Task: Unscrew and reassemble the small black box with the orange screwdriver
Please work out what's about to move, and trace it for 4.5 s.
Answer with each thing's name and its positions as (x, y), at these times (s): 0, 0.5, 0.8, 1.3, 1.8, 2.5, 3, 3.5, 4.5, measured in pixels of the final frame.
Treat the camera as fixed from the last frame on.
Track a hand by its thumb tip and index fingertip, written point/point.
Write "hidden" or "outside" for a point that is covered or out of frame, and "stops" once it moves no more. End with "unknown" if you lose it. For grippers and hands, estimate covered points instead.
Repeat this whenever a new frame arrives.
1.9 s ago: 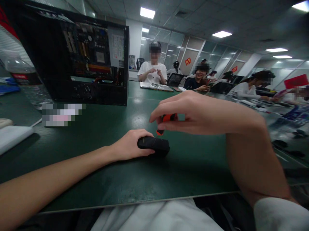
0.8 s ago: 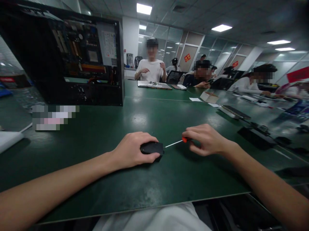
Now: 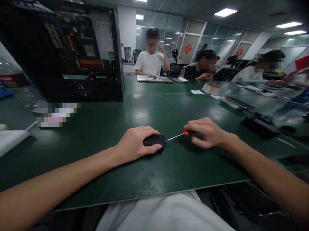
orange and black screwdriver: (186, 133) (188, 134) (186, 137) (176, 134) (169, 133) (172, 130) (170, 132) (170, 131) (173, 134)
flat black box lid: (155, 139) (156, 139) (155, 139) (155, 139) (154, 137) (156, 136) (156, 136) (156, 134) (154, 133)
left hand: (160, 146)/(160, 137) (160, 146)/(160, 138) (161, 146)/(160, 137) (160, 149)/(160, 137) (146, 146)/(148, 135) (148, 144)/(149, 133) (149, 143)/(149, 134) (151, 143)/(150, 134) (149, 135)/(152, 129)
right hand: (191, 135)/(185, 133) (192, 135)/(186, 134) (189, 137)/(183, 136) (182, 136)/(173, 133) (174, 136)/(165, 130) (176, 131)/(167, 126) (175, 133)/(167, 128) (174, 132)/(167, 129) (176, 135)/(172, 132)

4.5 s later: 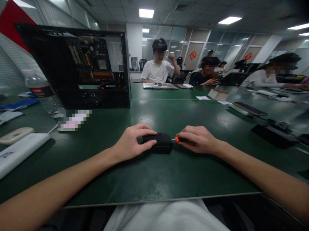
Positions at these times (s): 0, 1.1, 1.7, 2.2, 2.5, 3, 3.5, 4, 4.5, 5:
orange and black screwdriver: (178, 139) (176, 131) stops
small black box with green circuit board: (160, 146) (183, 109) (241, 114) (241, 116) stops
flat black box lid: (158, 138) (146, 133) (158, 144) (160, 143) (160, 137) (219, 99) (242, 109) (240, 109) (239, 109) (237, 109)
left hand: (154, 140)/(157, 135) (147, 130)/(146, 131) (154, 141)/(156, 137) (154, 141)/(156, 135) (154, 138)/(150, 135) (154, 135)/(154, 131) (149, 131)/(151, 130) (150, 131)/(150, 130) (151, 132)/(151, 133) (151, 132)/(151, 134)
right hand: (180, 141)/(177, 137) (185, 116)/(180, 102) (238, 117)/(244, 115) (235, 113)/(244, 110) (184, 109)/(181, 115) (211, 105)/(211, 102) (238, 114)/(243, 112) (239, 114)/(244, 113) unknown

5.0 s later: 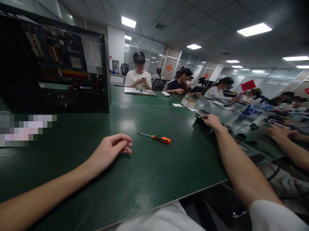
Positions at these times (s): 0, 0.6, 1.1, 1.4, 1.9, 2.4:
right hand: (200, 120)/(203, 119) (205, 124)/(207, 122) (210, 119)/(211, 118) (206, 117)/(207, 116) (201, 121)/(203, 119) (225, 123)/(230, 126)

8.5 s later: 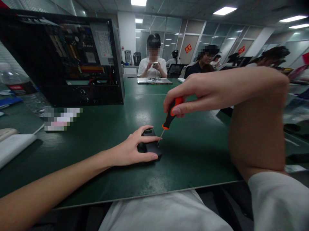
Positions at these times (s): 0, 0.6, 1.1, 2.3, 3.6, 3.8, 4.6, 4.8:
orange and black screwdriver: (168, 121) (170, 122) (161, 122) (156, 119) (203, 136) (199, 138) (178, 135) (175, 135)
small black box with green circuit board: (152, 149) (151, 149) (153, 147) (157, 144) stops
flat black box lid: (152, 144) (151, 144) (152, 141) (157, 139) stops
left hand: (157, 158)/(162, 141) (157, 157)/(161, 143) (159, 155)/(155, 124) (156, 146)/(153, 135) (157, 148)/(156, 139) (157, 148)/(156, 138) (157, 149)/(157, 137) (157, 148)/(157, 136)
right hand: (172, 112)/(167, 115) (177, 115)/(170, 121) (157, 122)/(149, 125) (156, 117)/(149, 121) (213, 138)/(196, 136) (209, 139)/(192, 137) (180, 139)/(175, 135) (175, 138)/(170, 134)

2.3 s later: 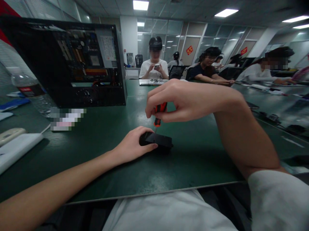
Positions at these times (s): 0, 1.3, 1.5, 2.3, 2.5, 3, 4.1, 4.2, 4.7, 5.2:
orange and black screwdriver: (158, 118) (205, 136) (201, 137) (180, 135) (177, 135) (170, 133) (183, 124) (181, 126) (167, 132) (166, 131)
left hand: (157, 145)/(154, 135) (158, 147)/(158, 138) (159, 147)/(158, 138) (159, 148)/(158, 137) (159, 148)/(158, 135) (148, 145)/(148, 135) (149, 144)/(152, 135) stops
right hand: (158, 116)/(151, 120) (214, 137)/(197, 135) (210, 138)/(193, 137) (182, 139)/(176, 135) (177, 138)/(172, 134) (172, 135)/(170, 130) (184, 126)/(180, 123) (183, 127)/(178, 124) (171, 134)/(165, 130) (170, 135)/(164, 131)

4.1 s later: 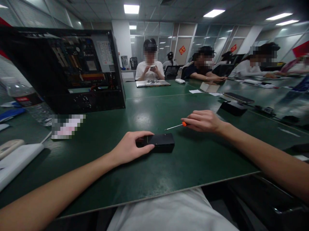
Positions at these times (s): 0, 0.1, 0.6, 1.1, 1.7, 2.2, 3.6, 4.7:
orange and black screwdriver: (185, 124) (184, 126) (171, 133) (170, 132) (172, 129) stops
small black box with green circuit board: (161, 145) (161, 145) (162, 145) (162, 145) (159, 145) (157, 146) (259, 118) (263, 121)
flat black box lid: (161, 139) (161, 140) (162, 139) (162, 139) (146, 133) (146, 131) (157, 142) (164, 140)
left hand: (154, 146)/(155, 137) (154, 146)/(156, 137) (155, 148)/(156, 137) (155, 146)/(156, 136) (142, 133)/(141, 132) (142, 127)/(142, 129) (155, 141)/(155, 135) (158, 141)/(158, 139)
right hand: (186, 126)/(181, 122) (185, 126)/(180, 123) (175, 135)/(168, 130) (174, 136)/(167, 132) (174, 131)/(173, 127) (162, 156)/(153, 138) (255, 121)/(268, 113) (164, 136)/(162, 138)

